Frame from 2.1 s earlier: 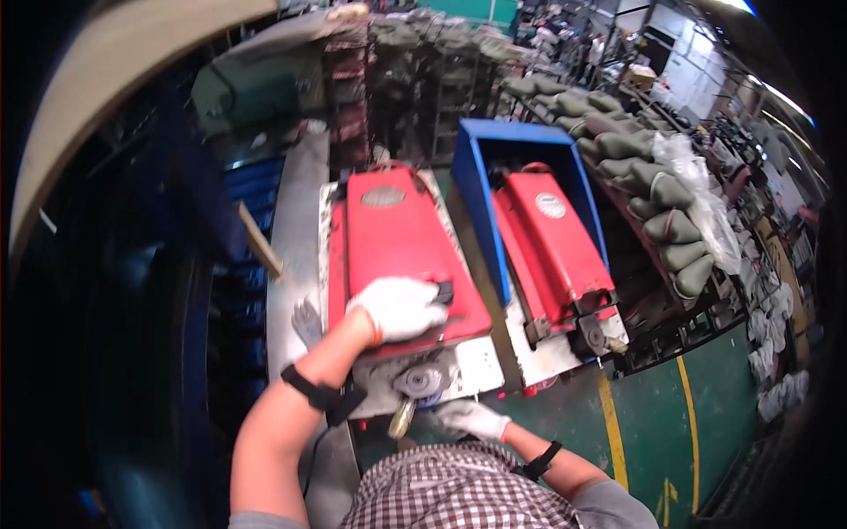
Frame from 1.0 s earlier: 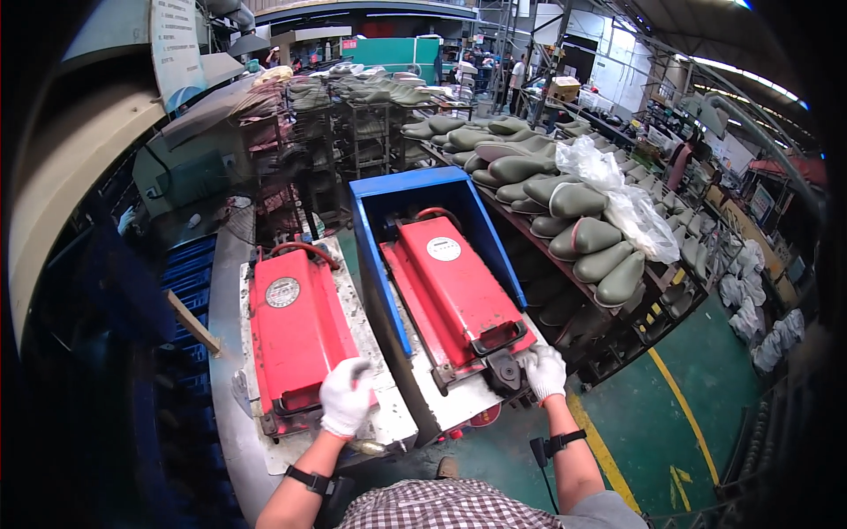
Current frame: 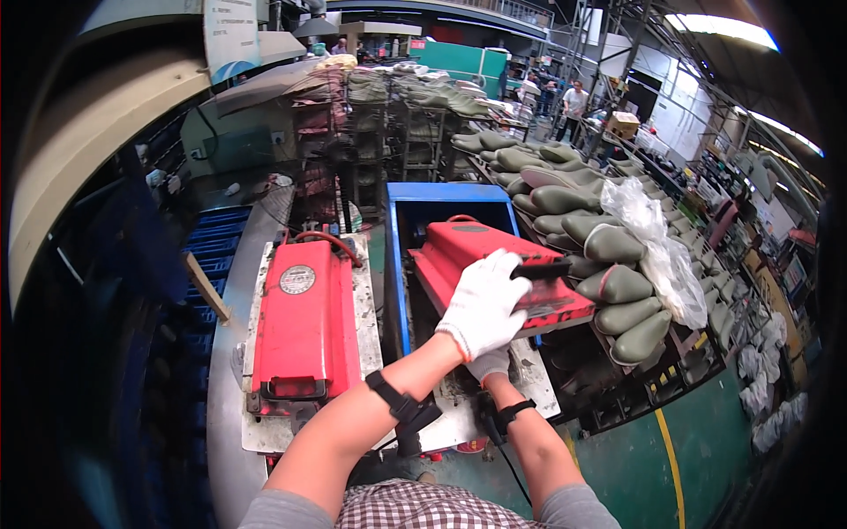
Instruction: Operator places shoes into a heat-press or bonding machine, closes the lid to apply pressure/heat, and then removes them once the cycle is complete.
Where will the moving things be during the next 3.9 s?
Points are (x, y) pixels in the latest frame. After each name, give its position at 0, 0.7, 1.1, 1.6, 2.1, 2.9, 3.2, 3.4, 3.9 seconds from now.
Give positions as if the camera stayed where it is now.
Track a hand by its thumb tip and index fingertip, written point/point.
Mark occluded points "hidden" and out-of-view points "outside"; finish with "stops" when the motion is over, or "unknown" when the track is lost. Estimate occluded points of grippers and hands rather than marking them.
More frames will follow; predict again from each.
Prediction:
red press lid with white round label: (496, 268) (498, 243) stops
black shoe on olive last: hidden (350, 378) (223, 465) (209, 519) (169, 469) hidden hidden hidden hidden
left hand: (521, 311)/(522, 288) (338, 432)/(336, 391) (221, 489)/(228, 464) (197, 507)/(190, 510) (181, 473)/(165, 476) (328, 403)/(313, 395) stops
right hand: (461, 348)/(481, 315) (396, 415)/(385, 389) (267, 489)/(242, 455) (345, 442)/(329, 422) (336, 443)/(327, 422) (364, 433)/(360, 412) (484, 424)/(491, 410) stops

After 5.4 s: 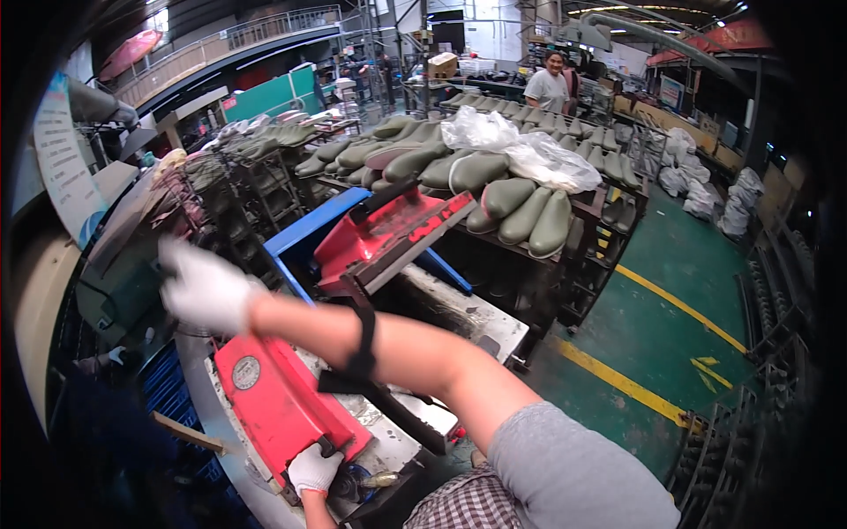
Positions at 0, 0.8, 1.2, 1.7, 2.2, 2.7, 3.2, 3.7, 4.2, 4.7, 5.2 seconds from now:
right hand: (170, 277)/(162, 244) (393, 488)/(392, 476) (389, 489)/(390, 470) (376, 490)/(380, 481) (376, 487)/(382, 480) (628, 319)/(615, 298) (470, 346)/(465, 341) (176, 201)/(191, 195) (379, 487)/(391, 477) (362, 487)/(382, 479) (358, 498)/(383, 510)

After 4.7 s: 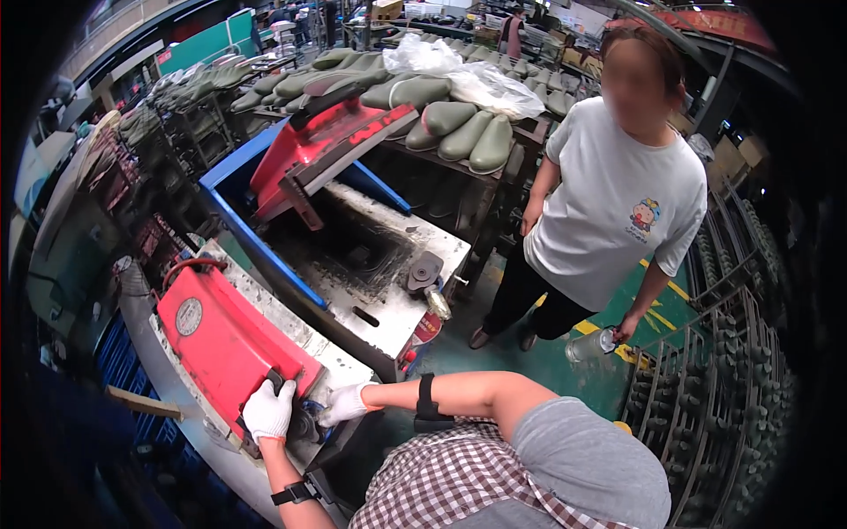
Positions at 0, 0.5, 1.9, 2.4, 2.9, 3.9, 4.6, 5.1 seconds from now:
red press lid with worn metal badge: (229, 341) (226, 345) (171, 314) (156, 335) stops
metal latch with brass-colored handle: (318, 415) (320, 434) (306, 445) stops
black shoe on olive last: hidden hidden (235, 356) (233, 370) (253, 476) outside hidden hidden
black shoe on olive last: hidden hidden hidden hidden hidden hidden outside (233, 365)
left hand: (290, 382)/(277, 395) (293, 383)/(280, 393) (167, 398)/(134, 377) (271, 471)/(231, 468) (256, 499)/(256, 472) outside outside (191, 476)/(158, 461)
right hand: (321, 426)/(338, 416) (318, 440)/(346, 449) (259, 382)/(260, 340) (250, 395)/(240, 347) (304, 466)/(278, 448) (301, 429)/(287, 423) (304, 490)/(276, 476) (226, 371)/(215, 336)

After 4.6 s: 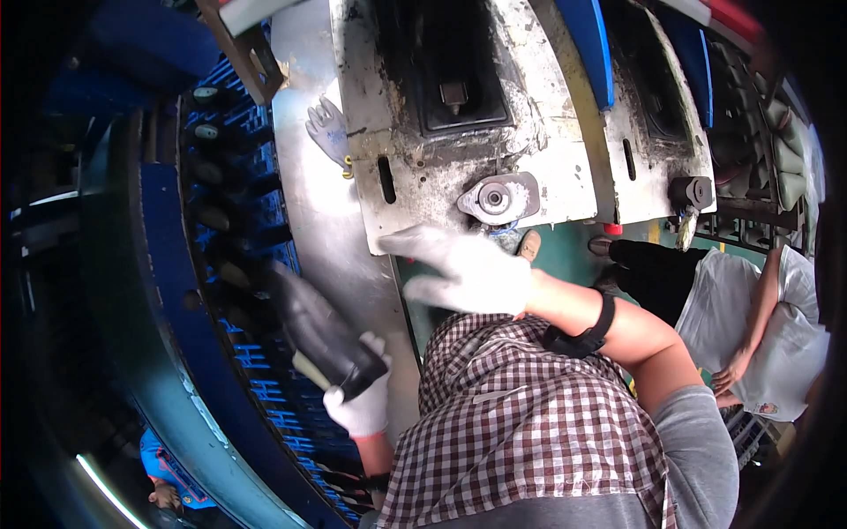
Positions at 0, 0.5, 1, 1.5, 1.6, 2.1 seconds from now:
red press lid with worn metal badge: (251, 8) (251, 8) outside (456, 34) (450, 35) (444, 38)
metal latch with brass-colored handle: (490, 214) (490, 214) (490, 214) (490, 214) (485, 237) (528, 225)
black shoe on olive last: (324, 333) (448, 61) (445, 60) hidden hidden hidden
left hand: (332, 388)/(350, 335) (286, 202)/(211, 129) unknown
right hand: (419, 285)/(394, 238) (435, 59)/(453, 15) (443, 70)/(463, 38) (493, 277)/(471, 254) (475, 268)/(445, 253) (511, 245)/(511, 248)

